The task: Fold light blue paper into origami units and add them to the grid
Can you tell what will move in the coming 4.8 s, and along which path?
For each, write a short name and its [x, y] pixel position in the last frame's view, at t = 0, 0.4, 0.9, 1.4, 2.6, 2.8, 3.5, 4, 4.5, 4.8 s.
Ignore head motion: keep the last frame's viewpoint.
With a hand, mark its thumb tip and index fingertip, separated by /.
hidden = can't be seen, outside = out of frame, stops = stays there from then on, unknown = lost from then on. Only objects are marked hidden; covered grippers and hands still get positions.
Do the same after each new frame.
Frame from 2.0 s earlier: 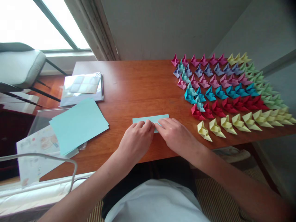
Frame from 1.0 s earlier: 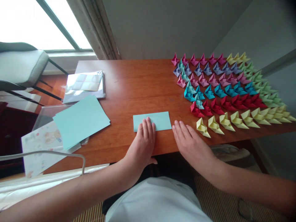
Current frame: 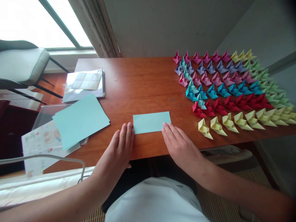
folded light blue paper: [152, 122] [153, 121] [156, 119] [166, 137] [166, 137] [166, 136] [164, 136] [164, 134] [166, 129] [167, 128]
left hand: [131, 155]/[137, 133] [154, 145]/[154, 131] [153, 135]/[155, 129] [155, 142]/[156, 145] [160, 133]/[159, 132] [158, 131]/[155, 132] [155, 128]/[154, 129] [157, 130]/[155, 135] [157, 131]/[154, 143] [157, 132]/[149, 146]
right hand: [170, 142]/[163, 129] [167, 132]/[161, 126] [165, 132]/[163, 135] [166, 129]/[165, 121] [170, 128]/[171, 130] [173, 128]/[174, 129] [172, 126]/[173, 129] [174, 124]/[175, 127] [178, 120]/[180, 122] [179, 119]/[180, 121]

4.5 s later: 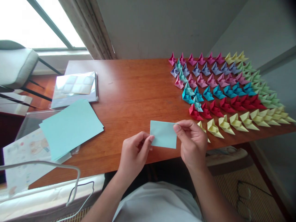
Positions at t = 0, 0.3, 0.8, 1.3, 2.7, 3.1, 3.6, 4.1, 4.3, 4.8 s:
folded light blue paper: [163, 134] [164, 134] [159, 140] [161, 144] [155, 141] [149, 142] [151, 143] [152, 139] stops
left hand: [154, 137]/[151, 149] [153, 138]/[146, 153] [148, 137]/[149, 135] [149, 139]/[148, 136] [148, 143]/[147, 144] [137, 138]/[144, 134] [139, 144]/[147, 135] [142, 138]/[148, 131] stops
right hand: [175, 125]/[177, 127] [176, 124]/[177, 126] [167, 131]/[168, 132] [172, 129]/[167, 134] [168, 131]/[168, 134] [165, 130]/[164, 132] [165, 130]/[165, 131] [166, 136]/[159, 133] [164, 146]/[154, 145] [162, 150]/[154, 149]

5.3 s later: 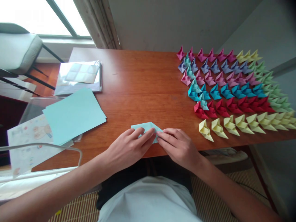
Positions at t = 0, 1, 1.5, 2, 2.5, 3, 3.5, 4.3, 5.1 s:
left hand: [147, 142]/[153, 136] [145, 143]/[154, 136] [146, 142]/[154, 136] [146, 143]/[154, 138] [145, 142]/[154, 136] [145, 142]/[154, 136] [149, 136]/[151, 129] [145, 130]/[149, 122] [145, 134]/[149, 125]
right hand: [163, 144]/[156, 141] [163, 143]/[157, 140] [162, 123]/[161, 125] [154, 121]/[158, 123] [160, 126]/[168, 128] [175, 136]/[178, 139] [164, 142]/[162, 146] [167, 128]/[168, 120] [165, 125]/[164, 123]

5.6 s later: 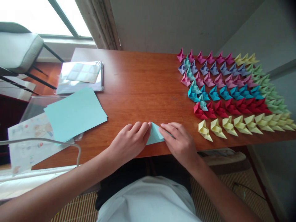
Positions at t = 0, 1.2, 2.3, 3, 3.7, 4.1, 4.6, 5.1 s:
folded light blue paper: [154, 134] [154, 135] [156, 134] [157, 134] [157, 134] [158, 137] [161, 142] [161, 138]
left hand: [146, 133]/[151, 124] [147, 134]/[151, 128] [147, 141]/[153, 136] [146, 141]/[154, 135] [149, 140]/[156, 134] [160, 145]/[161, 124] [167, 151]/[165, 129] [164, 148]/[163, 129]
right hand: [165, 135]/[158, 129] [164, 142]/[155, 137] [161, 128]/[158, 126] [160, 128]/[170, 130] [168, 136]/[171, 138] [171, 132]/[169, 134] [163, 140]/[165, 124] [162, 140]/[163, 127]

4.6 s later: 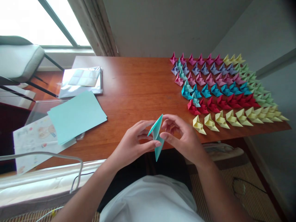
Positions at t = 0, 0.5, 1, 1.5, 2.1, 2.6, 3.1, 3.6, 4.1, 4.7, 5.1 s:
folded light blue paper: [157, 136] [157, 132] [155, 128] [159, 127] [157, 135] [155, 139] [156, 135] [158, 140] [158, 142] [152, 135] [150, 131]
left hand: [162, 143]/[160, 124] [160, 140]/[158, 125] [156, 132]/[156, 124] [159, 135]/[157, 117] [149, 131]/[154, 121] [155, 128]/[157, 123] [158, 134]/[157, 132] [161, 137]/[157, 140] [159, 135]/[151, 146] [153, 128]/[148, 139] [150, 125]/[147, 134]
right hand: [159, 134]/[160, 119] [157, 133]/[158, 122] [155, 137]/[155, 117] [161, 130]/[158, 123] [165, 128]/[156, 124] [167, 137]/[154, 131] [166, 127]/[161, 124] [161, 125]/[161, 130] [160, 125]/[160, 129] [158, 129]/[159, 134] [160, 126]/[158, 129]

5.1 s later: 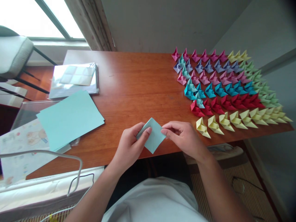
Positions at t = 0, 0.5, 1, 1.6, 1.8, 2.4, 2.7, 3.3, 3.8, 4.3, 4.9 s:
folded light blue paper: [152, 136] [156, 132] stops
left hand: [152, 129]/[148, 139] [151, 138]/[156, 132] [154, 137]/[157, 130] [156, 141]/[157, 130] [156, 141]/[158, 127] [157, 144]/[158, 126] [157, 144]/[159, 126] [148, 133]/[155, 127] [155, 132]/[155, 132] [153, 133]/[154, 134] [144, 132]/[144, 134]
right hand: [162, 130]/[161, 133] [164, 128]/[163, 130] [167, 129]/[163, 127] [166, 130]/[158, 127] [165, 132]/[158, 123] [169, 128]/[162, 126] [169, 128]/[163, 124] [164, 133]/[159, 132] [163, 130]/[161, 131] [166, 132]/[162, 133] [166, 129]/[164, 131]

